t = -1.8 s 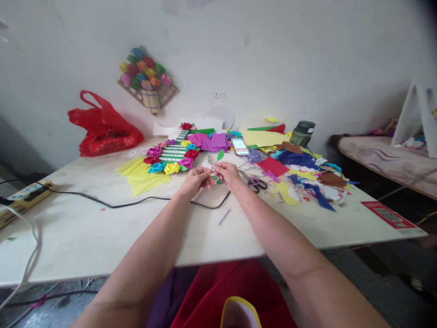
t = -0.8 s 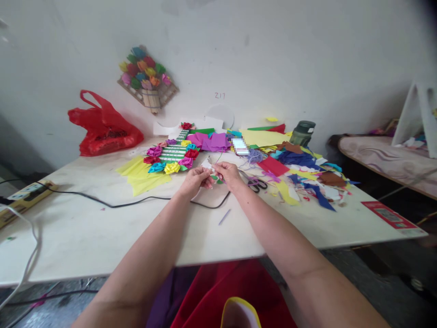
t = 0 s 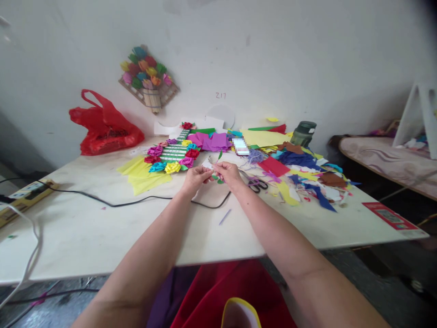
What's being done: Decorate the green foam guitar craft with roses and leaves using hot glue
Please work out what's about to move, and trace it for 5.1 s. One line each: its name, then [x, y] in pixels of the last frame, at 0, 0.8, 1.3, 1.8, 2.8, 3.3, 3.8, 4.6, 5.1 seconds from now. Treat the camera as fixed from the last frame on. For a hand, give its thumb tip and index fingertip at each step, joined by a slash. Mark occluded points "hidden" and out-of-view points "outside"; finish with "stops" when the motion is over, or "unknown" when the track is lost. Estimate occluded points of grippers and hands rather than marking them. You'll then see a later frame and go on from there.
left hand: [215, 171]/[211, 176] [215, 171]/[212, 176] [216, 173]/[212, 176] [216, 173]/[212, 177] [218, 174]/[213, 177] [217, 173]/[212, 176] [216, 173]/[213, 178] [216, 172]/[212, 175] [215, 172]/[213, 166]

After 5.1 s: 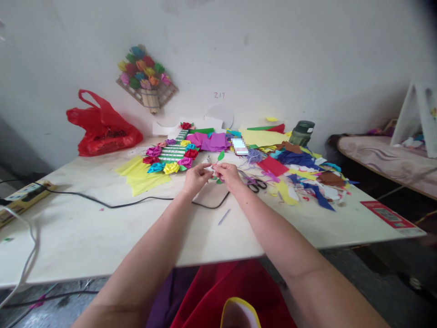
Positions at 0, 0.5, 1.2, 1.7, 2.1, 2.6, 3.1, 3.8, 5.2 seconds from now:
green leaf on a pink-wrapped stem: [220, 158] [218, 158] [224, 173] [233, 177] [225, 178] [223, 177] [214, 167] [208, 166] [207, 167]
white hot glue gun: [210, 168] [210, 168] [210, 168] [210, 168] [206, 165] [207, 156] [222, 146] [219, 161] [220, 163]
left hand: [213, 173]/[212, 166] [209, 171]/[212, 168] [212, 183]/[216, 181] [216, 186]/[220, 184] [211, 186]/[215, 184] [208, 186]/[213, 183] [200, 180]/[205, 175] [196, 176]/[201, 172] [196, 176]/[200, 171]
right hand: [213, 166]/[216, 172] [213, 168]/[214, 171] [227, 166]/[223, 161] [226, 164]/[222, 163] [213, 170]/[210, 164] [210, 165]/[209, 158] [226, 158]/[225, 154] [224, 171]/[229, 167] [221, 172]/[221, 167]

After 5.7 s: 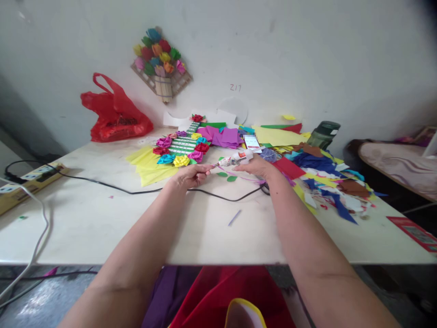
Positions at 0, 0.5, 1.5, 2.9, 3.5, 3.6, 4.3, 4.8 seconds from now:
green leaf on a pink-wrapped stem: [219, 162] [219, 162] [226, 162] [228, 170] [225, 164] [224, 162] [218, 155] [220, 154]
thin pink paper strip: [247, 179] [247, 179] [242, 184] [224, 163] [243, 178] [243, 178] [240, 184] [241, 184]
left hand: [207, 171]/[212, 167] [207, 170]/[211, 166] [209, 172]/[213, 169] [214, 178]/[214, 177] [213, 173]/[213, 173] [212, 172]/[212, 172] [209, 165]/[207, 167] [211, 164]/[207, 168]
right hand: [234, 169]/[235, 164] [235, 169]/[236, 164] [232, 166]/[231, 160] [227, 158]/[229, 162] [227, 165]/[229, 168] [227, 166]/[229, 170] [227, 176]/[231, 178] [226, 177]/[231, 179]

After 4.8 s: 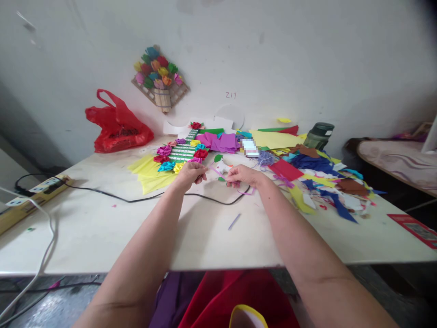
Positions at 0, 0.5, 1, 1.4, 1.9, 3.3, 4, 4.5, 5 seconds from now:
green leaf on a pink-wrapped stem: [217, 159] [216, 158] [215, 155] [222, 155] [225, 157] [225, 156] [224, 153] [221, 159] [222, 153]
thin pink paper strip: [239, 188] [238, 189] [237, 189] [236, 187] [234, 186] [234, 186] [233, 186] [241, 187] [251, 181]
left hand: [209, 169]/[206, 174] [210, 168]/[205, 174] [209, 166]/[206, 171] [215, 167]/[211, 170] [216, 169]/[213, 173] stops
right hand: [224, 182]/[230, 183] [222, 184]/[227, 184] [223, 183]/[223, 182] [224, 167]/[221, 165] [219, 168]/[219, 168] [219, 166]/[221, 169] [220, 169]/[222, 171] [243, 176]/[242, 176] [247, 170]/[244, 170]

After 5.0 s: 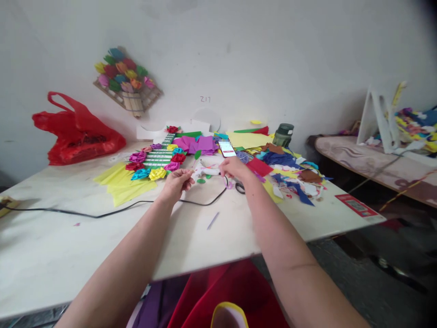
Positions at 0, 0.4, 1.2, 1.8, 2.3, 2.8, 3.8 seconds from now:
green leaf on a pink-wrapped stem: [197, 157] [205, 156] [202, 154] [199, 160] [197, 155] [199, 154] [184, 148]
thin pink paper strip: [227, 181] [274, 145] hidden hidden hidden hidden hidden
left hand: [194, 172]/[191, 176] [202, 171]/[199, 174] [199, 168]/[197, 173] [197, 168]/[196, 173] [195, 169]/[197, 171] [195, 169]/[196, 172] [192, 166]/[191, 165]
right hand: [223, 171]/[221, 171] [278, 144]/[276, 144] [206, 161]/[206, 164] [193, 161]/[198, 167] [205, 153]/[209, 165] [196, 163]/[196, 167] [228, 163]/[230, 165]

